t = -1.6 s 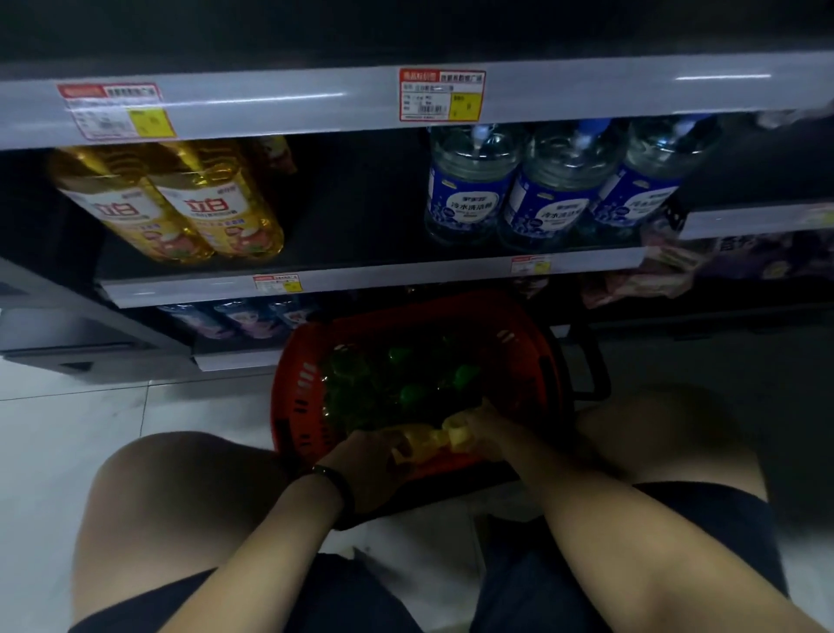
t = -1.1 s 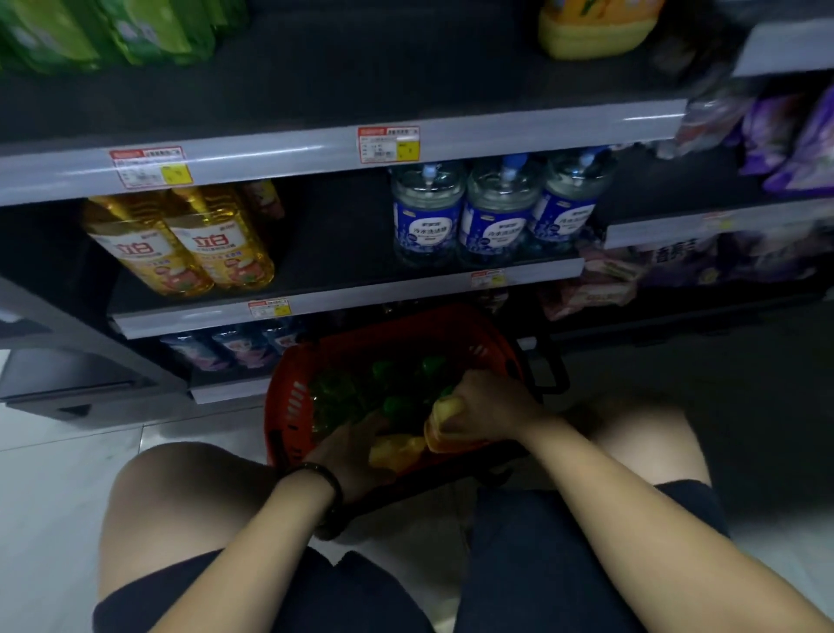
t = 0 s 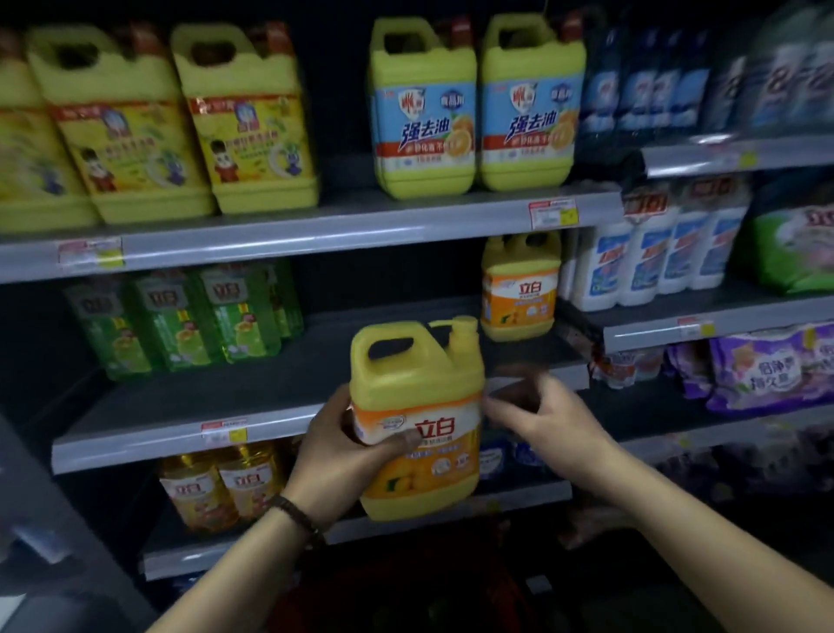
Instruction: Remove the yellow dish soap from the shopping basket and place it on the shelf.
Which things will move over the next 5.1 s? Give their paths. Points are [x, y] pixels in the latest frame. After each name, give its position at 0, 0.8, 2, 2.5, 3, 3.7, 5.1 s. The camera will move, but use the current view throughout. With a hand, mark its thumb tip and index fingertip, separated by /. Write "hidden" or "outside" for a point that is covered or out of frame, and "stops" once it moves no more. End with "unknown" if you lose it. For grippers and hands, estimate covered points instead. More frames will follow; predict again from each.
yellow dish soap jug with orange label: [418, 420] [440, 306] stops
yellow dish soap jug with orange label: outside outside outside outside outside [420, 602] [523, 303]
left hand: [417, 437]/[389, 389] [440, 317]/[420, 291] outside outside outside [416, 555]/[391, 561] [512, 330]/[487, 285]
right hand: [477, 400]/[490, 372] [460, 322]/[473, 283] outside outside outside outside/[448, 559] [544, 305]/[554, 287]

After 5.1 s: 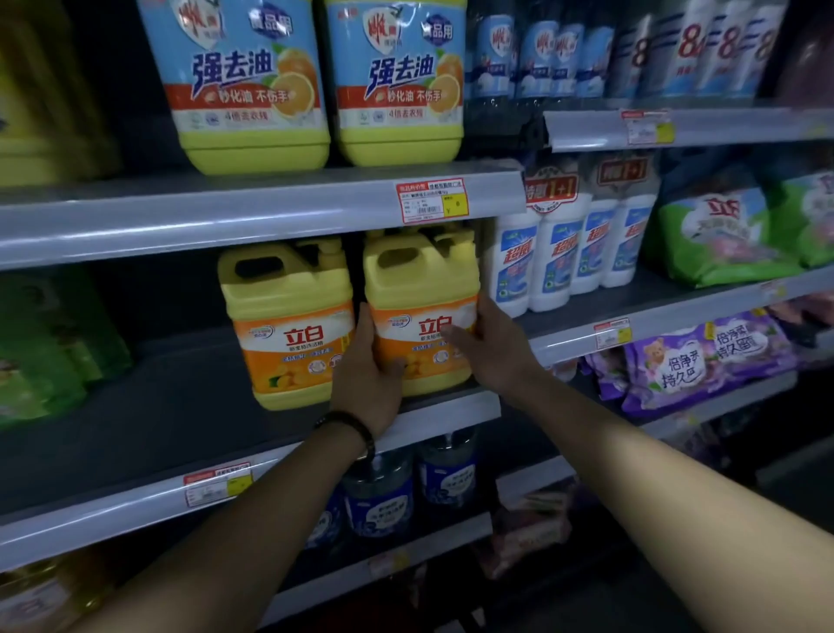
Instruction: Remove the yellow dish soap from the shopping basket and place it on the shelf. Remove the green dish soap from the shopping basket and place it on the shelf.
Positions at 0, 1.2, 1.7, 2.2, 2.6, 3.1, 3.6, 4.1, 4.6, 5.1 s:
yellow dish soap jug with orange label: [422, 313] [412, 328] stops
left hand: [401, 356]/[365, 298] outside unknown
right hand: [437, 323]/[452, 296] outside unknown

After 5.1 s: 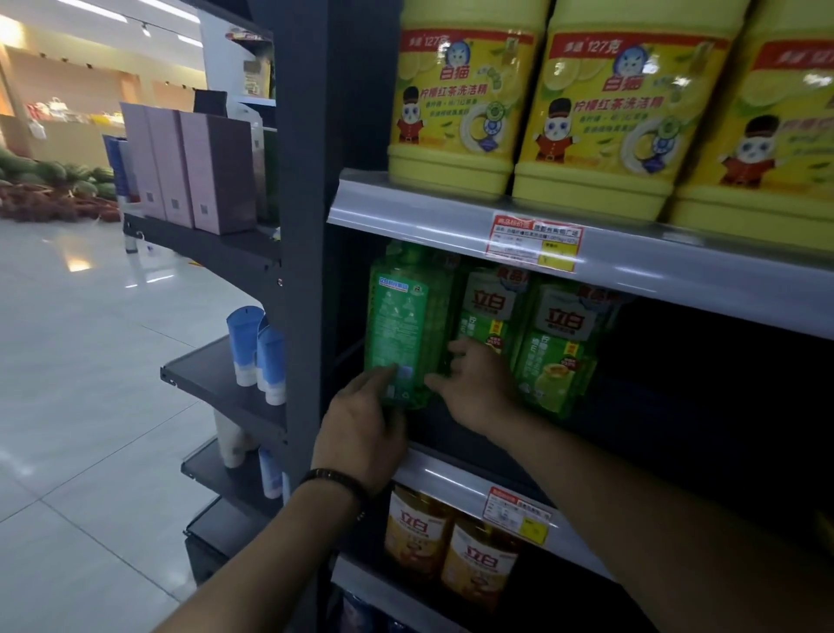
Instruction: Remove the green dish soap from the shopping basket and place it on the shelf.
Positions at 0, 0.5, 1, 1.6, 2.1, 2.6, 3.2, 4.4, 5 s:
green dish soap pump bottle: [407, 326] [388, 331] stops
green dish soap pump bottle: outside outside outside outside outside outside outside [482, 364] [472, 346]
left hand: [392, 408]/[400, 365] outside outside outside outside outside outside [489, 421]/[448, 355] [478, 433]/[454, 375]
right hand: [425, 379]/[448, 348] outside outside outside outside outside outside [492, 392]/[513, 362] [487, 389]/[510, 363]

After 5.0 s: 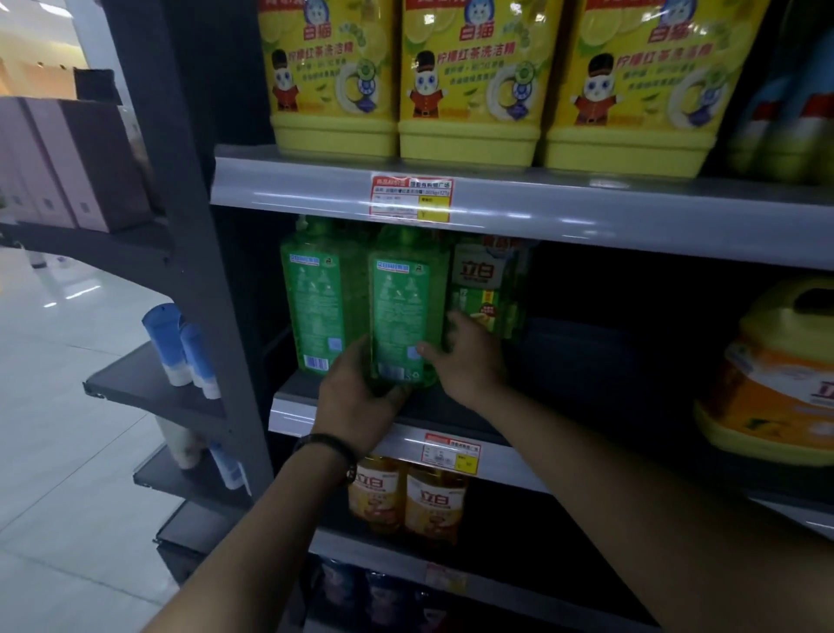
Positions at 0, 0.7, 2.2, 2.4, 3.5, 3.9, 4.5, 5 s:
green dish soap pump bottle: hidden hidden outside outside [548, 441] [503, 338] [483, 316] [477, 316]
left hand: [407, 388]/[380, 338] outside outside outside [597, 425]/[576, 419] [506, 400]/[463, 319] [490, 387]/[449, 330] [498, 522]/[502, 519]
right hand: [413, 346]/[434, 319] [536, 629]/[537, 623] outside outside [580, 482]/[578, 423] [509, 360]/[529, 324] [482, 355]/[509, 307] [575, 433]/[579, 406]

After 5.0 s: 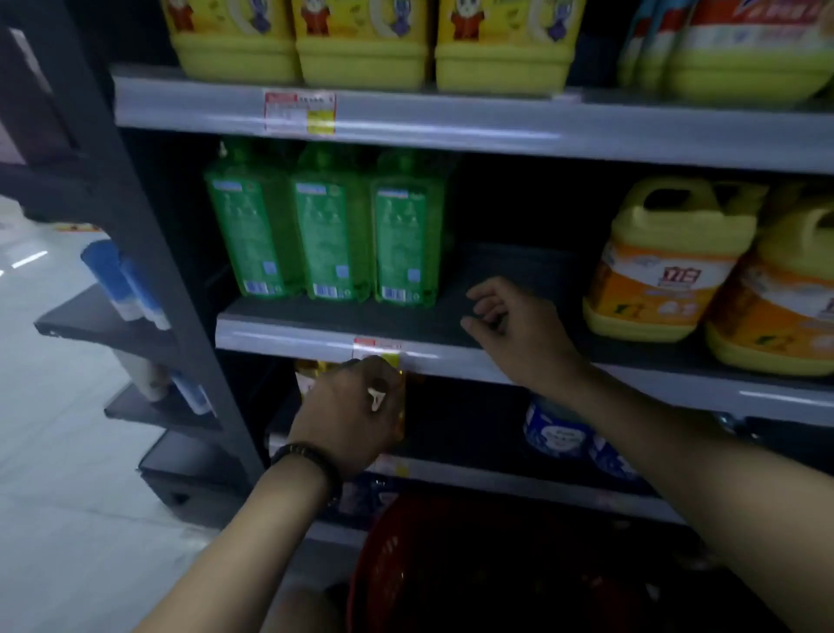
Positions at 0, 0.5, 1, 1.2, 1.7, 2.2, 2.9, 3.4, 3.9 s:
green dish soap pump bottle: hidden hidden [411, 573] [408, 569] [409, 571] [443, 581] [472, 470] [498, 323] [487, 249]
left hand: [398, 389]/[402, 388] [408, 606]/[404, 596] [405, 603]/[396, 603] [407, 612]/[399, 610] [402, 593]/[392, 599] [430, 620]/[419, 533] [491, 441]/[459, 401] [498, 273]/[458, 281] [477, 292]/[450, 259]
right hand: [467, 322]/[472, 301] [458, 549]/[454, 548] [422, 588]/[425, 559] [417, 585]/[422, 564] [417, 590]/[424, 570] [438, 556]/[466, 543] [518, 422]/[508, 369] [501, 322]/[501, 305] [483, 269]/[507, 237]

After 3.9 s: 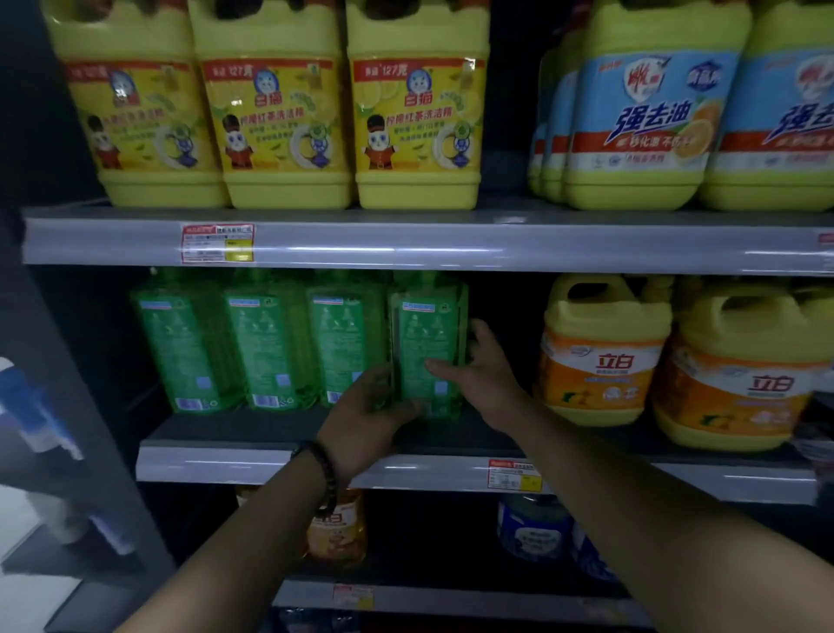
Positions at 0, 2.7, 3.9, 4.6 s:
green dish soap pump bottle: [429, 346] hidden [430, 327] hidden
green dish soap pump bottle: hidden outside [442, 495] [428, 355]
left hand: [418, 395]/[391, 360] outside [453, 515]/[431, 472] [431, 374]/[398, 342]
right hand: [427, 367]/[449, 331] outside [469, 569]/[470, 450] [432, 389]/[453, 333]

